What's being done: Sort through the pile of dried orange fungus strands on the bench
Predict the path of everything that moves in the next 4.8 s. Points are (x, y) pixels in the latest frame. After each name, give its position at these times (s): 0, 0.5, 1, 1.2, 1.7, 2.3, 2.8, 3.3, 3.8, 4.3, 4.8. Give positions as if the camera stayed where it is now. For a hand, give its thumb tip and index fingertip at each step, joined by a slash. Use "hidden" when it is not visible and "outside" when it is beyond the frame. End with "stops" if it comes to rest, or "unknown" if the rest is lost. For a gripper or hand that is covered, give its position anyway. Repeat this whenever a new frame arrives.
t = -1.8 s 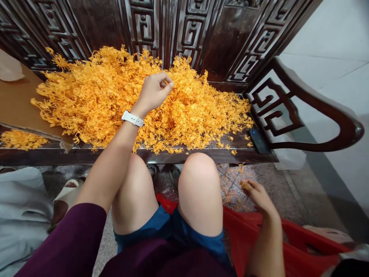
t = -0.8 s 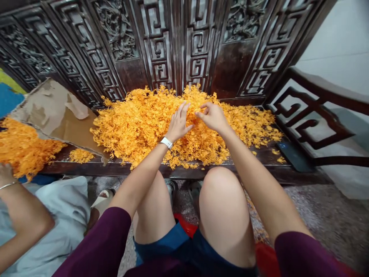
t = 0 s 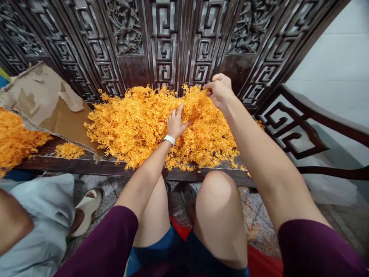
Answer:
small orange fungus sprig: hidden hidden hidden hidden (209, 122) (212, 116) (234, 109) hidden hidden hidden hidden
branched orange fungus strand: hidden hidden hidden hidden hidden hidden hidden (193, 115) (183, 98) (158, 83) (134, 93)
left hand: (191, 122)/(182, 105) (194, 121)/(192, 114) (195, 133)/(196, 133) (190, 132)/(190, 128) (190, 131)/(190, 132) (192, 129)/(189, 127) (185, 124)/(185, 125) (198, 113)/(190, 117) (181, 92)/(175, 103) (155, 70)/(166, 87) (155, 67)/(163, 82)
right hand: (201, 79)/(214, 80) (199, 112)/(197, 105) (212, 115)/(213, 112) (203, 137)/(209, 138) (207, 122)/(210, 125) (220, 105)/(218, 111) (245, 98)/(233, 99) (193, 132)/(198, 115) (195, 125)/(198, 117) (204, 115)/(201, 123) (216, 122)/(218, 115)

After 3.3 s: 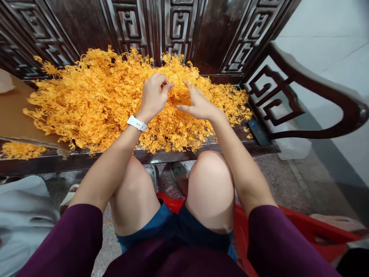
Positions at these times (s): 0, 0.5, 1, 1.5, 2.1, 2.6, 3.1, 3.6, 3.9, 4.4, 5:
branched orange fungus strand: (172, 85) (154, 58) (107, 29) (62, 46) (162, 74) (180, 85) (182, 96) (180, 96) (180, 96) (175, 101) (178, 99)
left hand: (177, 81)/(170, 88) (147, 45)/(145, 67) outside/(124, 39) outside/(114, 27) (159, 58)/(163, 69) (184, 88)/(183, 77) (184, 80)/(184, 83) (181, 77)/(174, 86) (179, 78)/(176, 86) (164, 62)/(166, 86) (178, 80)/(178, 86)
right hand: (174, 106)/(180, 84) (176, 98)/(180, 87) (186, 84)/(183, 95) (201, 92)/(203, 83) (175, 68)/(177, 65) (188, 66)/(185, 78) (190, 74)/(189, 94) (186, 80)/(187, 84) (188, 81)/(189, 83) (198, 90)/(196, 94) (208, 79)/(201, 87)

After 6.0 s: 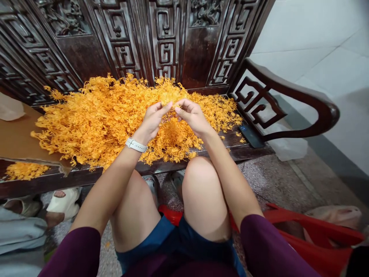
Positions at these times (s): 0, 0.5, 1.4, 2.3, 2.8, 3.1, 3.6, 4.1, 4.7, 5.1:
branched orange fungus strand: (171, 112) (169, 116) (170, 121) (166, 112) (174, 109) (171, 108) (166, 107) (160, 112) (159, 117) (169, 109)
left hand: (173, 101)/(169, 107) (173, 107)/(167, 108) (178, 116)/(172, 111) (174, 105)/(169, 104) unknown
right hand: (173, 107)/(176, 109) (173, 112)/(175, 114) (181, 119)/(182, 118) (203, 92)/(196, 94) (176, 103)/(180, 106) (177, 104)/(181, 104) (177, 106)/(179, 109) (192, 113)/(194, 111) (209, 90)/(197, 92) unknown

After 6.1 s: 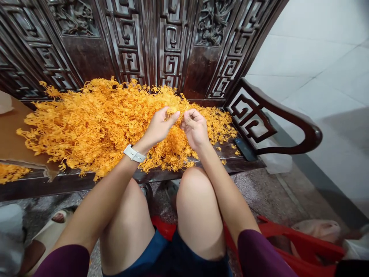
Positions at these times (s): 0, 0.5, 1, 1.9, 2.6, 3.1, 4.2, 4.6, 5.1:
branched orange fungus strand: (175, 115) (174, 116) (149, 116) (165, 124) (175, 122) (173, 122) (177, 125) (178, 127) (174, 127)
left hand: (184, 111)/(171, 119) (183, 107)/(176, 125) (143, 88)/(153, 96) (167, 103)/(170, 106) (186, 128)/(180, 117) (180, 115)/(174, 115) (179, 124)/(176, 126) (179, 125)/(180, 128) (186, 126)/(178, 126)
right hand: (183, 111)/(187, 117) (181, 111)/(183, 117) (190, 152)/(188, 149) (198, 132)/(198, 129) (181, 117)/(183, 121) (182, 121)/(181, 117) (179, 119)/(179, 121) (183, 116)/(183, 123) (200, 109)/(198, 120)

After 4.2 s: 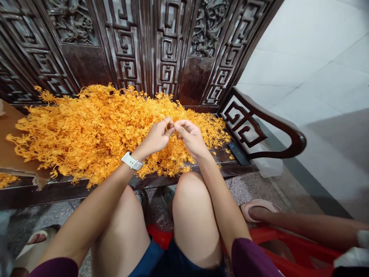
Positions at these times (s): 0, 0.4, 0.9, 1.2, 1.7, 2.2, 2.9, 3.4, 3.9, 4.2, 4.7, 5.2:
branched orange fungus strand: (172, 131) (173, 133) (169, 133) (163, 127) (171, 127) (174, 129) (163, 128) (169, 125) (178, 130) (178, 129) (175, 138) (168, 142)
left hand: (175, 130)/(172, 131) (175, 131)/(175, 134) (181, 132)/(174, 132) (173, 123)/(169, 122) (174, 123)/(174, 124) (182, 130)/(177, 124) (168, 119)/(167, 114) (177, 120)/(173, 117) (180, 126)/(176, 122) (179, 125)/(174, 129) (184, 131)/(177, 138) (178, 127)/(172, 135)
right hand: (174, 125)/(174, 127) (179, 123)/(178, 129) (194, 117)/(193, 127) (193, 141)/(188, 141) (186, 120)/(182, 124) (179, 128)/(182, 133) (212, 125)/(198, 125) (171, 132)/(173, 133) (182, 122)/(183, 122) (183, 121)/(180, 124) (182, 128)/(182, 128) (198, 131)/(199, 130)

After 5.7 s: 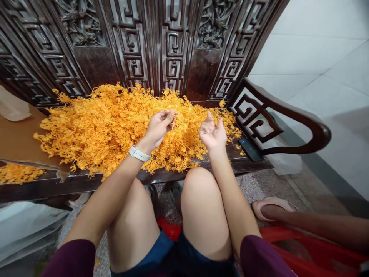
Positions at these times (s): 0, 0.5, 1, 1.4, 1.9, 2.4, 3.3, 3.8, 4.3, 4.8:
branched orange fungus strand: (174, 122) (180, 120) (165, 121) (167, 119) (173, 121) (165, 116) (176, 122) (177, 126) (180, 131) (164, 125)
left hand: (175, 111)/(174, 115) (187, 116)/(182, 122) (167, 106)/(167, 116) (169, 109)/(166, 113) (178, 114)/(173, 117) (165, 103)/(161, 111) (181, 113)/(174, 116) (178, 114)/(173, 118) (181, 120)/(178, 126) (170, 111)/(170, 112)
right hand: (219, 112)/(209, 119) (189, 120)/(190, 127) (201, 161)/(198, 165) (206, 114)/(201, 116) (185, 124)/(187, 125) (179, 139)/(184, 142) (186, 120)/(184, 121) (184, 128)/(183, 128) (200, 134)/(195, 134) (215, 145)/(210, 142)

